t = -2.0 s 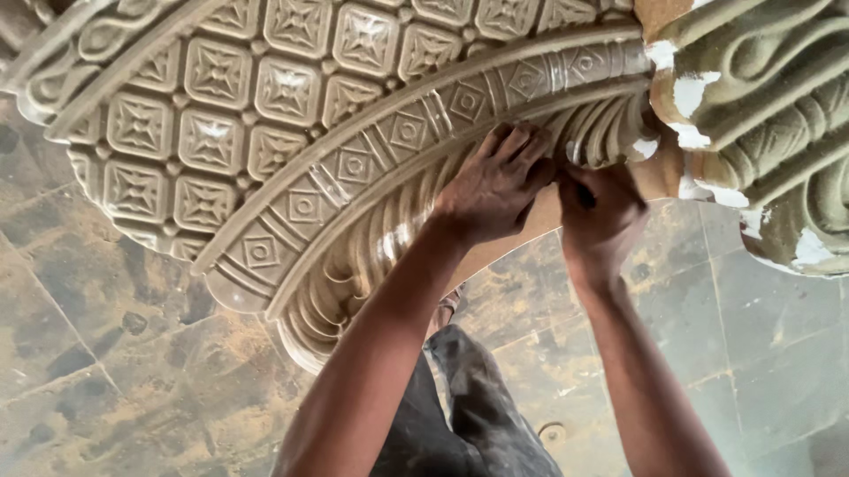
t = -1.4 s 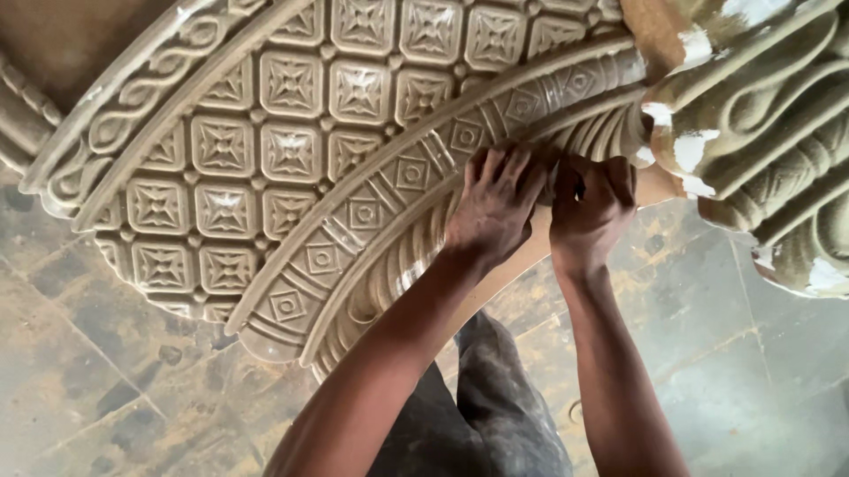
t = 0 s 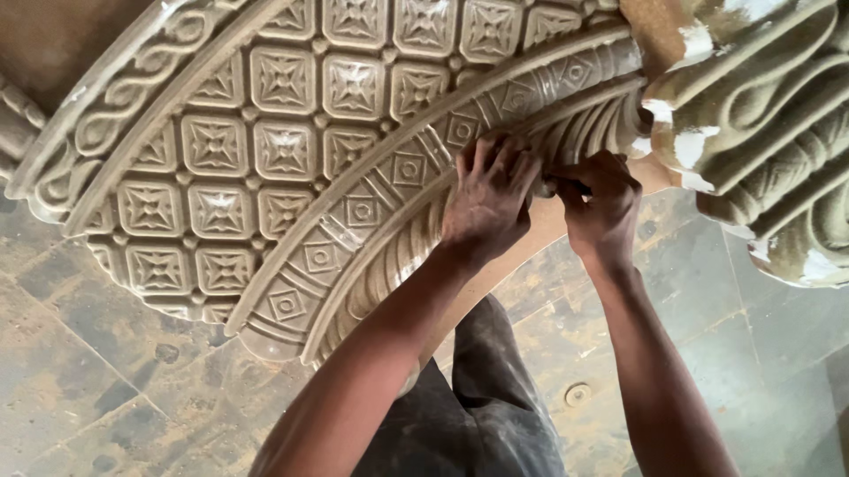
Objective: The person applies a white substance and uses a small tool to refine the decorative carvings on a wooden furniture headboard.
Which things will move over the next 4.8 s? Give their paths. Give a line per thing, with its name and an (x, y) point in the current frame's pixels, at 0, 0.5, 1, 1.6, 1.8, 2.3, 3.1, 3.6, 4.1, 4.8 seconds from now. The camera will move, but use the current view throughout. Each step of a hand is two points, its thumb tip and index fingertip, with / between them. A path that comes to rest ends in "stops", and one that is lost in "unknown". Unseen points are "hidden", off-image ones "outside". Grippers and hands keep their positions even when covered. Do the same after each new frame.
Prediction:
small dark marker-like tool: (581, 193) (579, 196) (582, 195) (580, 175) (583, 194) (583, 174) (545, 203) (540, 194) (544, 208) (550, 177)
left hand: (515, 206)/(536, 152) (519, 207)/(531, 148) (517, 203)/(529, 148) (515, 206)/(529, 151) (518, 203)/(532, 148) (517, 191)/(531, 149) (495, 185)/(494, 140) (480, 182)/(489, 140) (444, 213)/(484, 183) (449, 219)/(481, 187)
right hand: (556, 178)/(553, 173) (556, 177)/(554, 174) (560, 174)/(553, 175) (561, 159)/(562, 154) (552, 186)/(559, 185) (554, 177)/(557, 170) (525, 193)/(525, 189) (518, 182)/(521, 178) (522, 179)/(528, 188) (536, 166)/(533, 161)

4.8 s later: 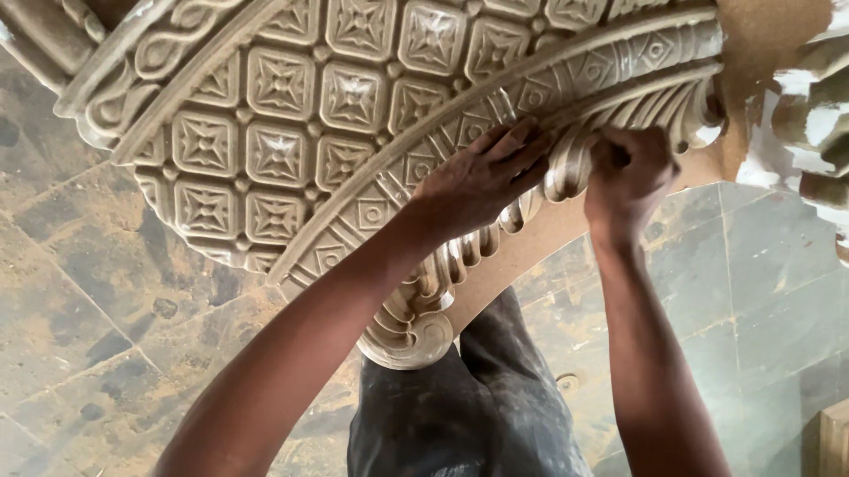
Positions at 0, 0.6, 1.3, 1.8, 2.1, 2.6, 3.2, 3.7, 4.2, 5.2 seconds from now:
small dark marker-like tool: (617, 155) (593, 208) (593, 203) (598, 202) (592, 185) (594, 177) (559, 241) (553, 220) (549, 220) (561, 252)
left hand: (509, 188)/(549, 158) (510, 183)/(545, 162) (514, 186)/(550, 157) (508, 184)/(546, 156) (508, 201)/(548, 160) (515, 199)/(549, 163) (497, 184)/(525, 130) (517, 197)/(526, 135) (527, 184)/(534, 131) (478, 171)/(531, 133)
right hand: (603, 143)/(603, 138) (573, 193)/(575, 190) (569, 178)/(570, 186) (565, 185)/(571, 186) (563, 167)/(565, 165) (570, 162)/(576, 159) (535, 215)/(544, 213) (542, 184)/(542, 184) (542, 185)/(538, 185) (535, 228)/(545, 223)

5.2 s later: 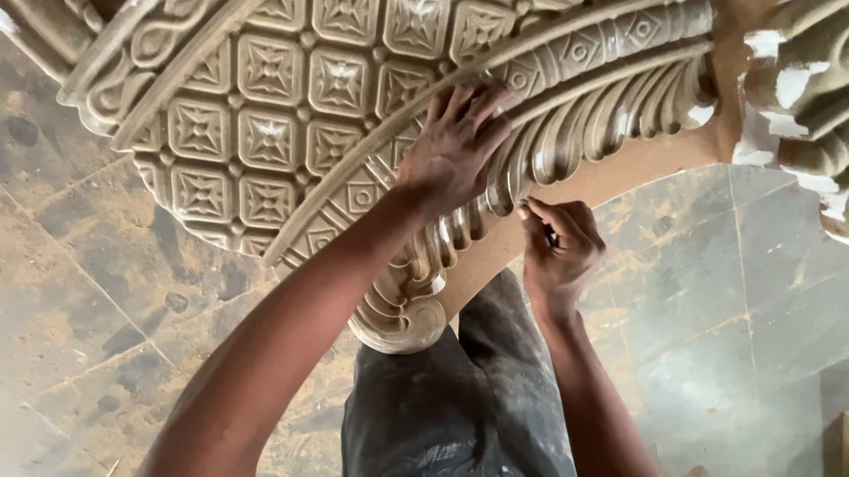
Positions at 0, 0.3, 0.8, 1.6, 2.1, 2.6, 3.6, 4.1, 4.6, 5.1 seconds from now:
small dark marker-like tool: (549, 235) (527, 226) (523, 213) (518, 216) (512, 207) (531, 220) (535, 220) (491, 237) (496, 246) (494, 248)
left hand: (468, 155)/(520, 116) (486, 156)/(518, 116) (474, 159)/(518, 120) (496, 159)/(525, 114) (487, 159)/(513, 121) (502, 172)/(510, 125) (487, 160)/(518, 110) (457, 180)/(493, 134) (389, 235)/(411, 205) (393, 237)/(409, 211)
right hand: (524, 211)/(533, 205) (504, 206)/(509, 204) (503, 186)/(502, 183) (505, 183)/(505, 184) (499, 172)/(501, 175) (511, 206)/(514, 206) (500, 196)/(504, 199) (476, 213)/(478, 212) (477, 216)/(477, 219) (481, 230)/(475, 235)

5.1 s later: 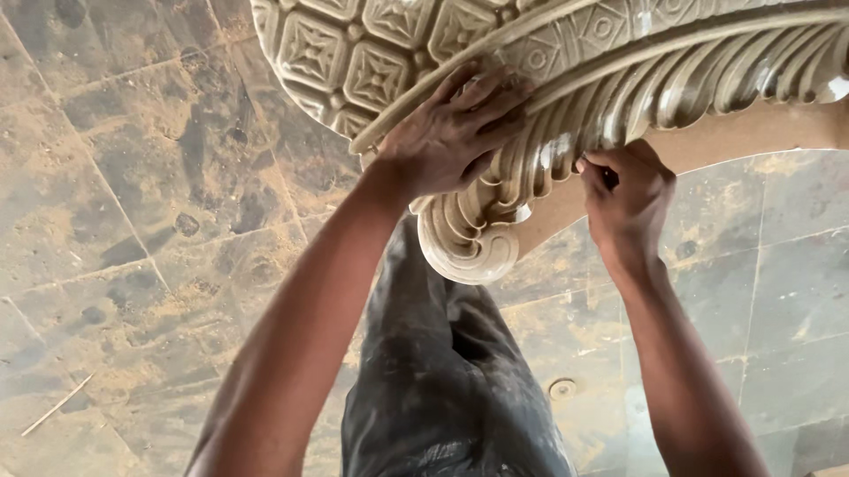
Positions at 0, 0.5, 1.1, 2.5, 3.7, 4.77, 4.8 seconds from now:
small dark marker-like tool: (608, 176) (611, 160) (577, 175) (578, 181) (604, 188) (543, 204) (542, 202)
left hand: (499, 146)/(527, 118) (498, 139)/(530, 115) (499, 176)/(529, 118) (488, 155)/(529, 116) (494, 144)/(525, 114) (495, 167)/(524, 123) (496, 170)/(523, 123)
right hand: (597, 155)/(590, 159) (592, 150)/(592, 150) (571, 149)/(566, 152) (574, 154)/(567, 154) (562, 172)/(572, 166) (543, 175)/(540, 178) (543, 173)/(540, 175)

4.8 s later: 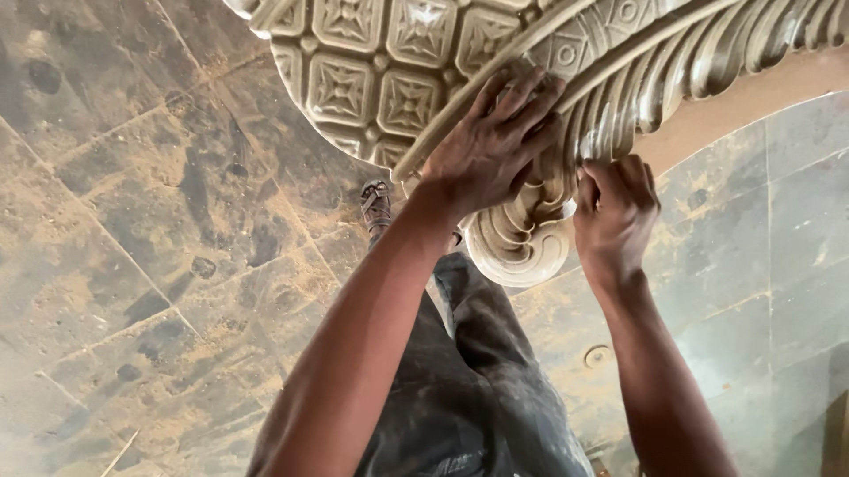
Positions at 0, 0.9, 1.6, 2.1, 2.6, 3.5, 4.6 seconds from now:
small dark marker-like tool: (593, 196) (599, 185) (602, 166) (596, 188) (604, 159) (600, 217) (590, 228)
left hand: (538, 172)/(560, 121) (547, 200)/(565, 117) (531, 179)/(570, 114) (549, 197)/(569, 118) (543, 198)/(562, 122) (535, 176)/(573, 114) (533, 180)/(567, 120)
right hand: (589, 167)/(587, 170) (595, 157)/(591, 156) (595, 138)/(592, 143) (590, 147)/(588, 154) (603, 132)/(594, 138) (572, 194)/(582, 189) (575, 191)/(578, 194)

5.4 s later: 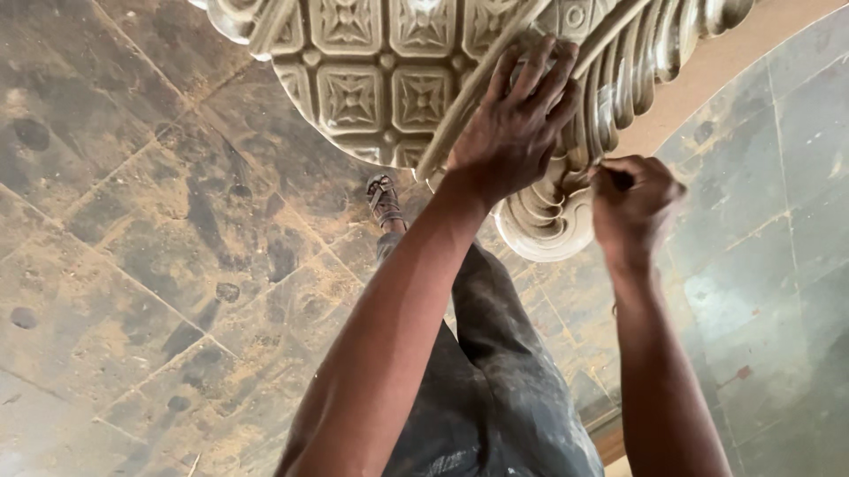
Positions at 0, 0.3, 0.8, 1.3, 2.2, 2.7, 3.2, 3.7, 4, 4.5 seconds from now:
small dark marker-like tool: (620, 179) (622, 182) (603, 198) (588, 203) (599, 155) (605, 177) (595, 166) (679, 212) (644, 182) (613, 186)
left hand: (558, 135)/(584, 84) (551, 140)/(587, 83) (543, 133)/(582, 85) (561, 139)/(578, 84) (569, 136)/(578, 83) (574, 153)/(591, 74) (554, 133)/(582, 85) (554, 152)/(595, 130) (555, 155)/(600, 134) (541, 176)/(584, 158)
right hand: (598, 173)/(600, 170) (598, 171)/(601, 165) (600, 176)/(594, 174) (589, 186)/(585, 182) (592, 140)/(594, 136) (586, 139)/(595, 141) (591, 152)/(588, 149) (676, 197)/(673, 192) (626, 176)/(658, 163) (613, 171)/(632, 170)

